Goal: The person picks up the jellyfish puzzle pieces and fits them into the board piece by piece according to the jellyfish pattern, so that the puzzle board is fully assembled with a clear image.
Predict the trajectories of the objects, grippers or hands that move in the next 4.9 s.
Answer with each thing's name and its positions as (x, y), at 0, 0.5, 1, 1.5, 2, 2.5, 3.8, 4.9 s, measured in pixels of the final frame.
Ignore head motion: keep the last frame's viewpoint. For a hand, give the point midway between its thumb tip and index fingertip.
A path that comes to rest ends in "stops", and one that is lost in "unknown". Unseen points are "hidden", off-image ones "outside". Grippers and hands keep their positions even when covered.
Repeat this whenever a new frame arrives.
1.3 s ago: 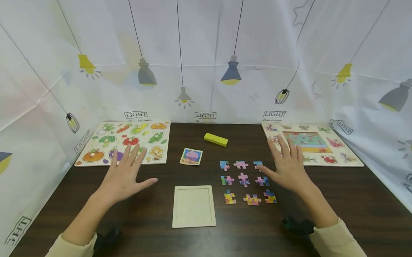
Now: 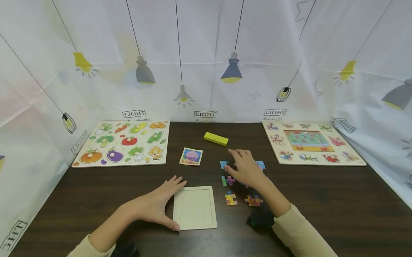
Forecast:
square wooden puzzle tray: (194, 207) (195, 205) (199, 196) stops
blue corner puzzle piece with pink tab: (225, 165) (225, 165) (225, 165) (226, 164) (223, 163) (207, 170) (186, 186) (186, 185)
right hand: (233, 157) (232, 163) (233, 164) (232, 163) (232, 159) (217, 166) (197, 179) (195, 185)

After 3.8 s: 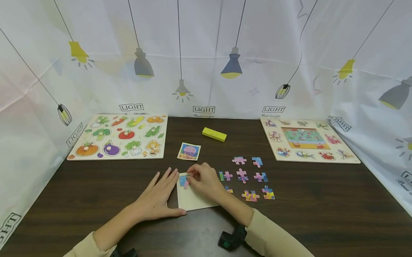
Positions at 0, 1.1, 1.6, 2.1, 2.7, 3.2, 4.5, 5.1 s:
right hand: (195, 174) (193, 180) (193, 181) (193, 180) (200, 176) (225, 162) (245, 159) (247, 160)

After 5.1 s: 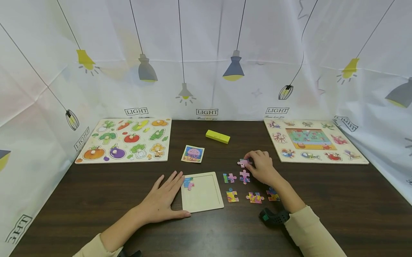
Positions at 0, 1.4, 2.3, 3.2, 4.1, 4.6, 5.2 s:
pink jellyfish-head puzzle piece: (245, 163) (244, 159) (223, 167) (203, 182) (197, 181) stops
right hand: (251, 161) (252, 157) (233, 163) (213, 177) (208, 176) (206, 178) (205, 180)

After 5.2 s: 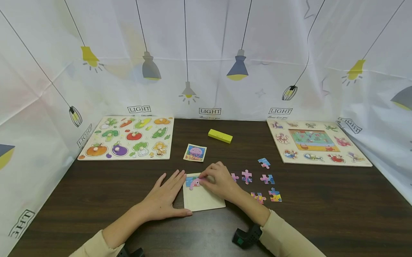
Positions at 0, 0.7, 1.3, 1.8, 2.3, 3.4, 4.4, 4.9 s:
right hand: (207, 179) (206, 181) (206, 181) (207, 179) (222, 164) (266, 153) (269, 161) (270, 160)

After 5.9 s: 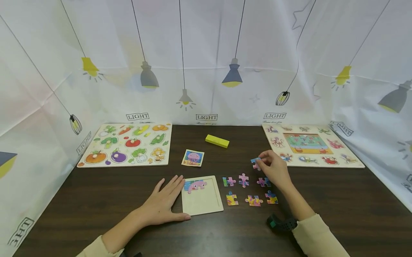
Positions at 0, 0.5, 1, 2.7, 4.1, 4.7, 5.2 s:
blue and pink corner puzzle piece: (257, 163) (245, 162) (228, 164) (208, 183) stops
right hand: (263, 159) (253, 158) (237, 159) (215, 178) (214, 179) (213, 178) (218, 172)

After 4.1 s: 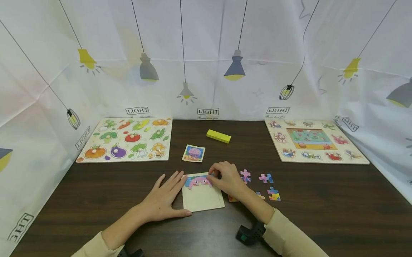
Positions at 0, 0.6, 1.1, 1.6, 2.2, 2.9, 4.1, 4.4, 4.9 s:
green and pink edge puzzle piece: (231, 178) (231, 178) (231, 178) (231, 178) (231, 178) (231, 177) (231, 173) (229, 173) (221, 175)
right hand: (215, 175) (214, 175) (219, 169) (232, 168) (237, 175) (238, 176) (239, 171) (236, 169) (228, 172)

